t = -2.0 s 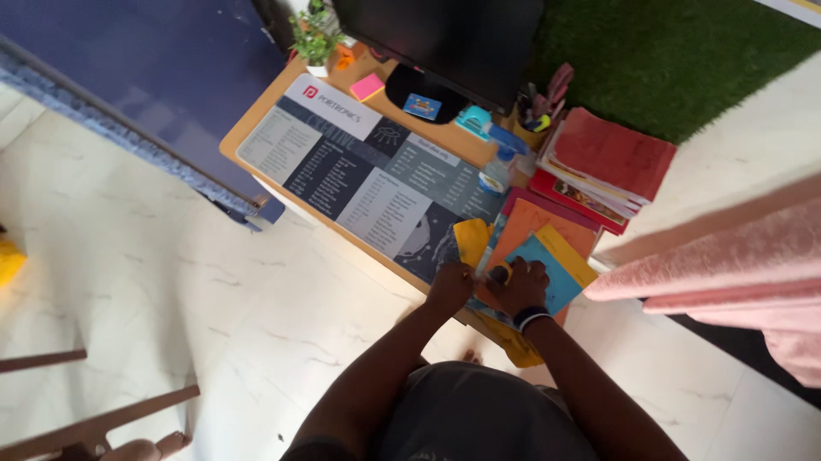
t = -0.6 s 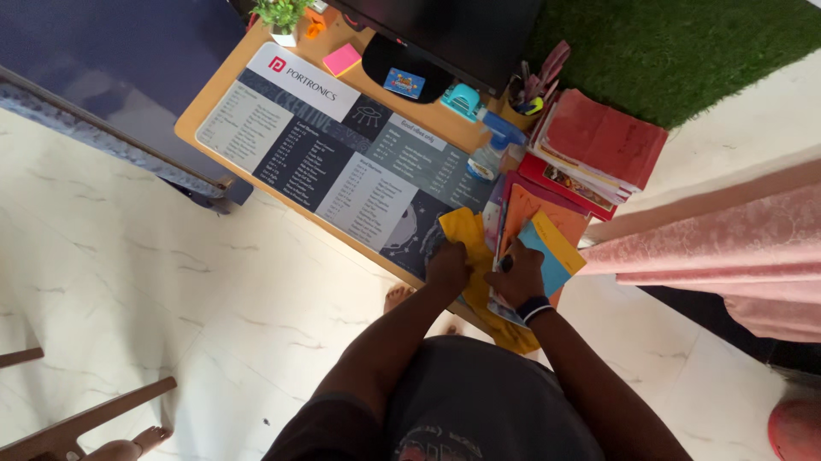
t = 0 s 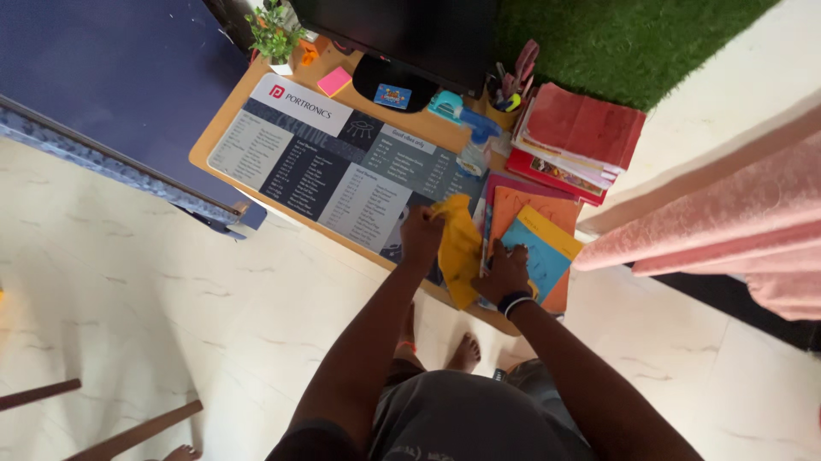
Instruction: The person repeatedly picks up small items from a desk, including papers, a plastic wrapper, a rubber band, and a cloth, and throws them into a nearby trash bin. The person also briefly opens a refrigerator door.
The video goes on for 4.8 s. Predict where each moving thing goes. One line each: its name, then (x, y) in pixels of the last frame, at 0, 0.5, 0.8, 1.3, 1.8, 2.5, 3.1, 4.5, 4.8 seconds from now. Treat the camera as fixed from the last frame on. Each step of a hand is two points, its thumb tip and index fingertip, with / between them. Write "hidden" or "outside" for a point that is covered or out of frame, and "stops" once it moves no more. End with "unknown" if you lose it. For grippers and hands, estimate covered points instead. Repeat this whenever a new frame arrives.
yellow cloth: (458, 248) (448, 217) (451, 221) (463, 221) (498, 231) (520, 269) (590, 314) (695, 408) (680, 425)
stack of notebooks with yellow car cover: (532, 250) (525, 251) (514, 260) stops
left hand: (441, 217)/(431, 217) (439, 211)/(435, 193) (437, 213)/(437, 179) (443, 190)/(440, 176) (477, 220)/(473, 206) (491, 244)/(499, 223) (557, 269)/(579, 279) (683, 382)/(706, 388) (669, 404)/(688, 412)
right hand: (475, 283)/(497, 240) (480, 253)/(499, 218) (470, 221)/(471, 212) (470, 230)/(485, 193) (508, 241)/(525, 215) (540, 265)/(548, 247) (631, 338)/(625, 316) (737, 444)/(728, 420) (712, 459)/(704, 437)

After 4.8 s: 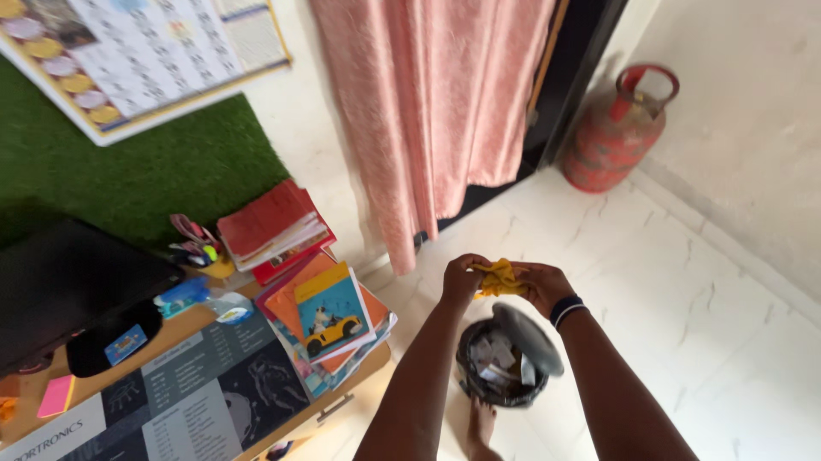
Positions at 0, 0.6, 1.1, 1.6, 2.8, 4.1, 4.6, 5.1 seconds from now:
yellow cloth: (499, 277) (518, 341) (529, 363) (511, 336) hidden hidden hidden hidden
left hand: (482, 276)/(490, 267) (510, 337)/(507, 321) (511, 365)/(507, 353) (509, 364)/(504, 355) outside/(175, 442) outside outside outside
right hand: (519, 271)/(508, 266) (534, 343)/(531, 336) (545, 367)/(544, 359) (546, 368)/(553, 361) (361, 306)/(352, 309) (112, 407)/(111, 422) (174, 400)/(171, 409) (319, 287)/(313, 300)

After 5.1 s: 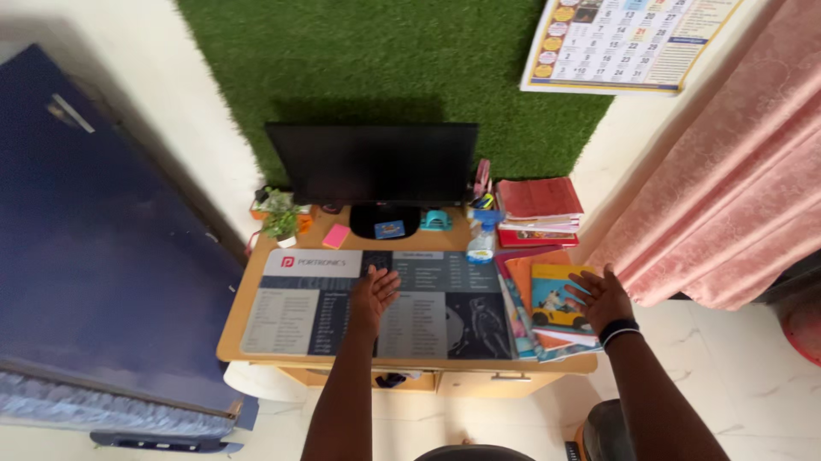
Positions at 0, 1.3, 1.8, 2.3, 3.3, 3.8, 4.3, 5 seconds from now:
stack of notebooks with yellow car cover: (552, 302) (552, 302) (567, 292) (568, 302) (563, 292) (565, 291) (553, 290) (550, 292)
blue spray bottle: (481, 237) (460, 224) (443, 218) (442, 227) stops
left hand: (369, 272)/(384, 271) (465, 236)/(453, 225) (450, 238)/(435, 227) (447, 270)/(442, 271) (443, 275)/(441, 280) (425, 277)/(425, 277) (422, 264)/(422, 264) (463, 295)/(459, 297)
right hand: (608, 268)/(580, 275) (476, 269)/(470, 247) (506, 263)/(526, 253) (543, 321)/(560, 297) (557, 304)/(558, 294) (538, 324)/(551, 303) (549, 309)/(551, 299) (522, 322)/(532, 303)

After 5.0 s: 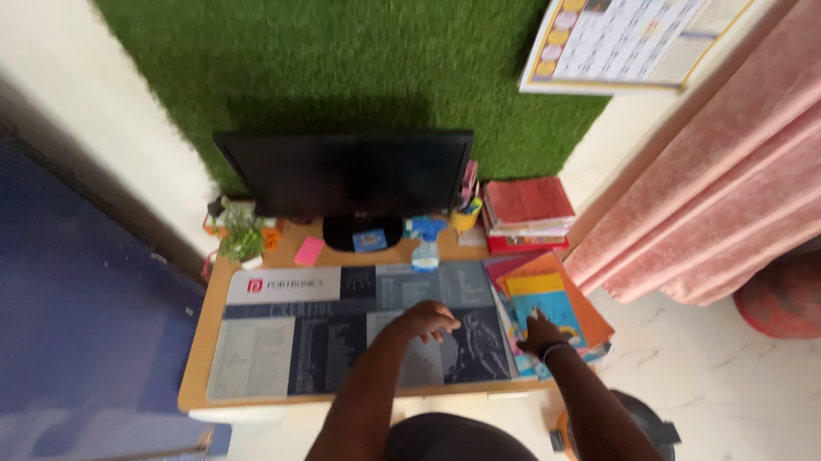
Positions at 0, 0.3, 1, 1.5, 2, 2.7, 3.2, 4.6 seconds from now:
red-covered stack of papers: (529, 205) (529, 205) (529, 205) (532, 197) (534, 194) (541, 189) (548, 189) (576, 250)
folded calendar sheet: hidden hidden hidden hidden (523, 209) (522, 206) (532, 218) (628, 320)
left hand: (456, 325)/(451, 323) (488, 290)/(481, 283) (528, 252)/(504, 220) (522, 244)/(504, 225) (523, 235)/(510, 222) (518, 223)/(517, 219) (513, 237)/(511, 231) (569, 316)/(573, 302)
right hand: (516, 345)/(526, 322) (531, 322)/(537, 299) (550, 219)/(553, 203) (542, 220)/(545, 201) (543, 206)/(544, 203) (549, 204)/(548, 207) (555, 206)/(548, 202) (688, 341)/(679, 331)

